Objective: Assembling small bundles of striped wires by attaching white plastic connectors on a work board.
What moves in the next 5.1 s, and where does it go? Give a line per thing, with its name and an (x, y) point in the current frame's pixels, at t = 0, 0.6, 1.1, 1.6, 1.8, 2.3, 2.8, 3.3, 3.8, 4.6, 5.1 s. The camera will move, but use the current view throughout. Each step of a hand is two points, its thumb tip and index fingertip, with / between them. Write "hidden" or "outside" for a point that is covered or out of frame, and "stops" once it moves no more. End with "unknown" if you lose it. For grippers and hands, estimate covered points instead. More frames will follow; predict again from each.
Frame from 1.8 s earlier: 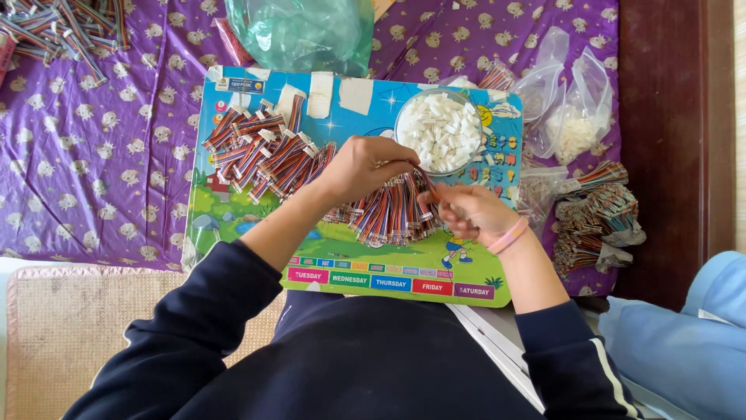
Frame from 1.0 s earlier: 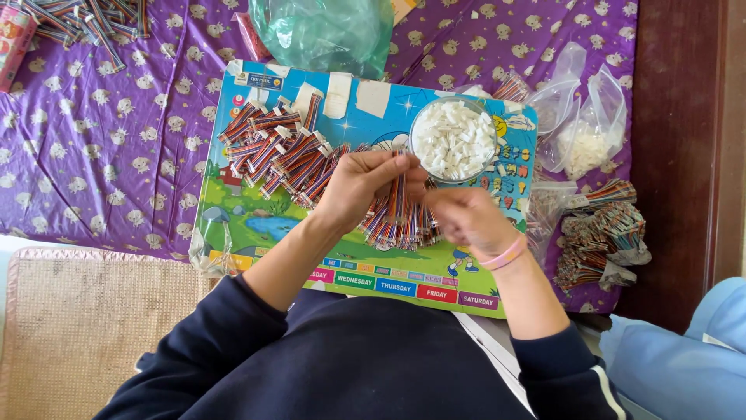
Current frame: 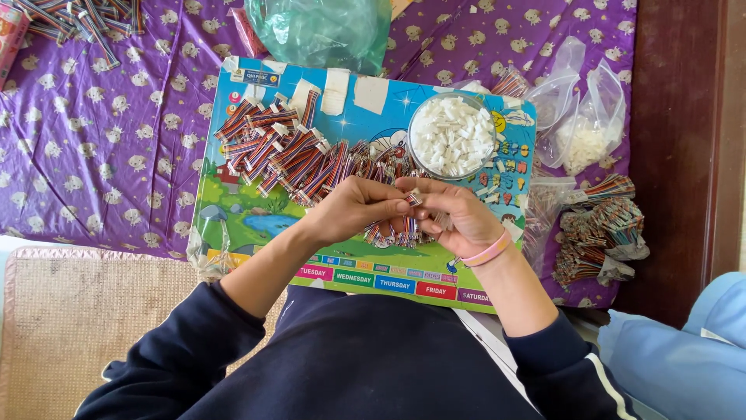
striped wire bundle: (410, 217) (414, 226) (369, 213) (369, 212) (379, 213) (400, 213) (388, 210) (399, 216) (398, 207) (305, 139) (305, 139)
white plastic connector: (415, 197) (416, 207) (420, 204) (418, 203) (416, 203) (413, 205) (413, 204) (407, 211) (406, 202) (326, 126) (326, 126)
handful of white plastic connectors: (442, 219) (453, 229) (460, 224) (459, 224) (455, 225) (446, 208) (443, 210) (440, 212) (439, 208) (459, 210) hidden
left hand: (409, 207)/(415, 214) (408, 217)/(409, 225) (406, 214)/(406, 218) (405, 213)/(406, 216) (403, 212)/(404, 215) (404, 210)/(408, 218) (406, 189)/(406, 212) (397, 212)/(402, 223) (396, 203)/(399, 220) (391, 209)/(374, 204) (389, 230)/(374, 223)
right hand: (417, 200)/(403, 186) (417, 208)/(404, 198) (429, 203)/(415, 190) (427, 204)/(414, 190) (423, 204)/(413, 192) (411, 209)/(409, 199) (414, 206)/(410, 196) (406, 214)/(405, 205) (406, 207)/(405, 195) (443, 167)/(432, 178) (418, 215)/(431, 241)

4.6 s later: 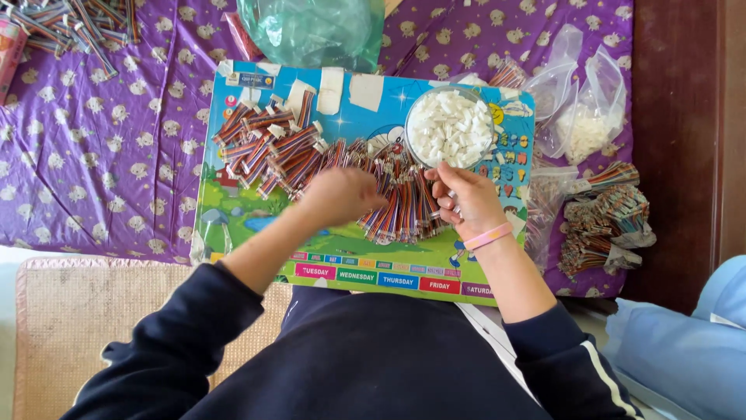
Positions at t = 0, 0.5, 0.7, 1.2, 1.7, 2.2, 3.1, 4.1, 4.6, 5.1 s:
striped wire bundle: hidden (400, 207) (402, 211) (401, 189) (397, 224) (407, 218) (382, 222) (356, 216) stops
handful of white plastic connectors: (455, 204) hidden hidden hidden hidden (438, 215) (436, 225) (446, 222) (445, 224) (439, 218)
left hand: (387, 206)/(370, 202) (387, 228)/(371, 221) (395, 219)/(383, 227) (410, 184)/(416, 194) (423, 203)/(427, 211) (407, 206)/(412, 210) (396, 208)/(401, 215) (395, 215)/(396, 220) stops
right hand: (436, 162)/(426, 173) (414, 211)/(428, 237) (408, 217)/(411, 241) (400, 225)/(404, 231) (413, 181)/(409, 182) (420, 197)/(411, 187) (412, 208)/(407, 198) (416, 206)/(406, 193) (415, 208)/(407, 194) (412, 209)/(405, 199)

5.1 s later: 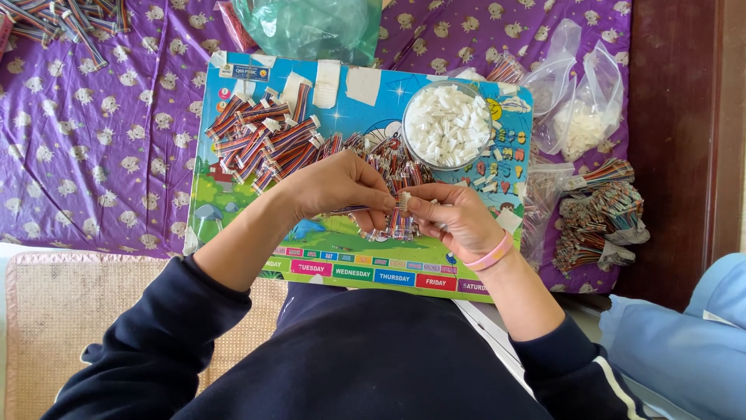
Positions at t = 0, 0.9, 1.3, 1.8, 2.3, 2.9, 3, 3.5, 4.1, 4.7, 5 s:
striped wire bundle: (359, 209) (376, 201) (398, 195) (391, 201) (383, 194) (309, 127) stops
striped wire bundle: hidden hidden hidden hidden hidden hidden (378, 215) (379, 185) (383, 189) (381, 218) (396, 206)
handful of white plastic connectors: (438, 215) (440, 197) (439, 194) (433, 198) (427, 198) hidden hidden hidden hidden hidden (432, 210)
left hand: (393, 207)/(394, 212) (394, 188)/(394, 207) (395, 198)/(397, 214) (390, 202)/(389, 216) (385, 195)/(385, 213) (373, 220)/(362, 220) (375, 209)/(368, 214) (380, 174)/(379, 182) (387, 164)/(396, 169) (407, 195)/(410, 203) (395, 189)/(403, 190)
right hand: (412, 206)/(404, 195) (404, 201)/(402, 194) (409, 198)/(407, 190) (400, 201)/(401, 193) (398, 194)/(396, 192) (403, 208)/(401, 224) (386, 229)/(387, 245) (385, 211)/(375, 223) (386, 216)/(388, 224) (407, 176)/(404, 179) (419, 191)/(406, 184)

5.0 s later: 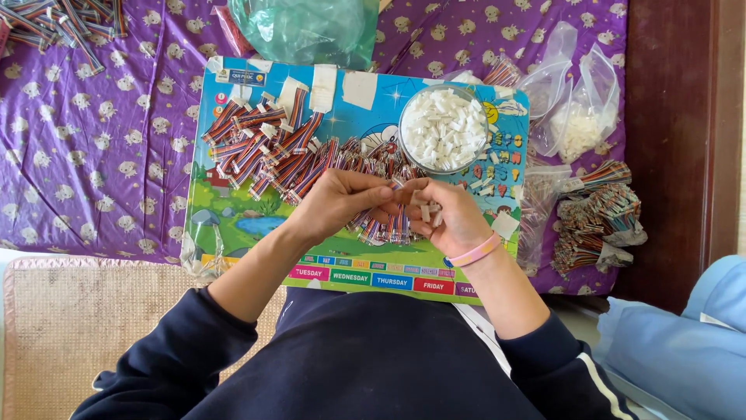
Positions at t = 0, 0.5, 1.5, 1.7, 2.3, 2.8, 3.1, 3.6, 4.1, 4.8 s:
striped wire bundle: (394, 210) (397, 221) (351, 223) (353, 221) (354, 220) (351, 225) stops
white plastic connector: hidden (406, 205) (402, 208) (404, 211) (399, 210) (404, 219) (402, 221) (401, 221) (399, 215) (402, 221)
handful of white plastic connectors: (430, 213) (437, 223) (442, 226) (444, 230) (439, 227) (444, 233) (443, 234) (442, 236) (438, 234) (435, 215)
left hand: (393, 193)/(401, 194) (397, 213)/(403, 218) (390, 220)/(393, 222) (393, 217)/(397, 221) (386, 222)/(390, 225) (392, 229)/(395, 230) (389, 229)/(394, 232) (389, 231)/(393, 232) (389, 226)/(391, 228) (391, 227)/(393, 235)
right hand: (417, 195)/(404, 187) (406, 211)/(397, 198) (410, 210)/(403, 199) (410, 214)/(403, 202) (405, 213)/(399, 203) (409, 221)/(402, 210) (406, 222)/(400, 212) (407, 222)/(400, 211) (405, 216)/(399, 209) (406, 221)/(403, 214)

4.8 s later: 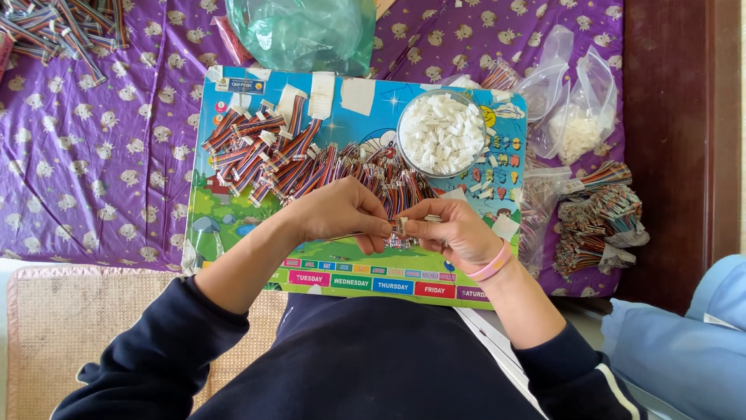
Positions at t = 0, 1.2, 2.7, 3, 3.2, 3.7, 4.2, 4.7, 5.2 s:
striped wire bundle: (350, 236) (386, 226) (372, 223) (390, 218) (390, 218) (389, 213) hidden hidden hidden
striped wire bundle: hidden hidden hidden hidden hidden hidden (383, 192) (356, 207) (331, 232)
white plastic connector: (401, 225) (396, 218) (396, 217) (400, 210) (399, 211) (408, 211) hidden hidden hidden
handful of white plastic connectors: (434, 219) hidden (431, 237) (438, 237) (437, 236) (435, 236) hidden hidden hidden
left hand: (390, 232)/(391, 239) (384, 227)/(388, 240) (384, 203)/(380, 219) (383, 216)/(391, 227) (381, 217)/(387, 231) (390, 206)/(393, 218) (392, 172)/(400, 175) (363, 172)/(361, 188) (356, 208)/(356, 219)
right hand: (404, 226)/(402, 218) (399, 216)/(396, 212) (399, 216)/(396, 209) (406, 212)/(401, 202) (403, 214)/(401, 205) (409, 214)/(405, 203) (369, 226)/(377, 242) (355, 231)/(364, 245) (349, 181)/(344, 187)

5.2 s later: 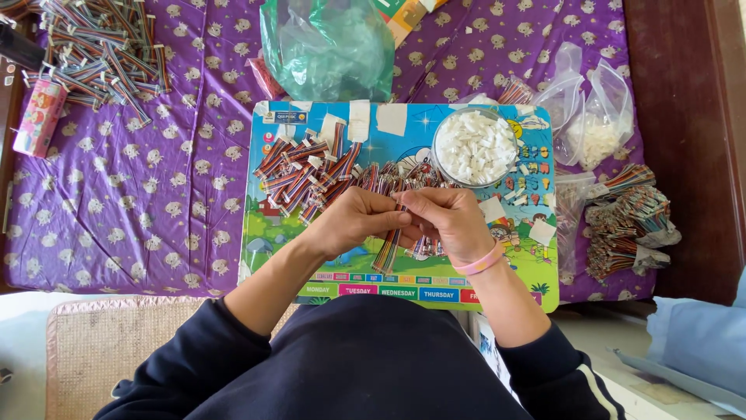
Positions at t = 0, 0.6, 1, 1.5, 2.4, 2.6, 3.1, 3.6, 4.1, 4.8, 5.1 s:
striped wire bundle: (390, 243) (364, 234) (358, 237) (357, 240) (344, 224) (344, 219) (345, 217) (344, 215) (343, 215) (366, 222) (344, 223)
handful of white plastic connectors: hidden (416, 222) (419, 228) (417, 242) (424, 230) (424, 230) (429, 230) (430, 231) (430, 234) stops
left hand: (416, 219)/(415, 229) (395, 216)/(402, 221) (383, 220)/(388, 226) (385, 225)/(389, 232) (380, 222)/(385, 226) (383, 219)/(385, 222) (385, 218)/(386, 222) (383, 219)/(385, 222) (381, 221)/(384, 222) (382, 217)/(381, 230) (378, 216)/(381, 226)
right hand: (403, 195)/(398, 201) (413, 198)/(383, 188) (403, 210)/(394, 197) (395, 225)/(392, 216) (407, 211)/(398, 206) (407, 211)/(397, 203) (407, 212)/(399, 203) (404, 215)/(397, 205) (401, 217)/(396, 210) stops

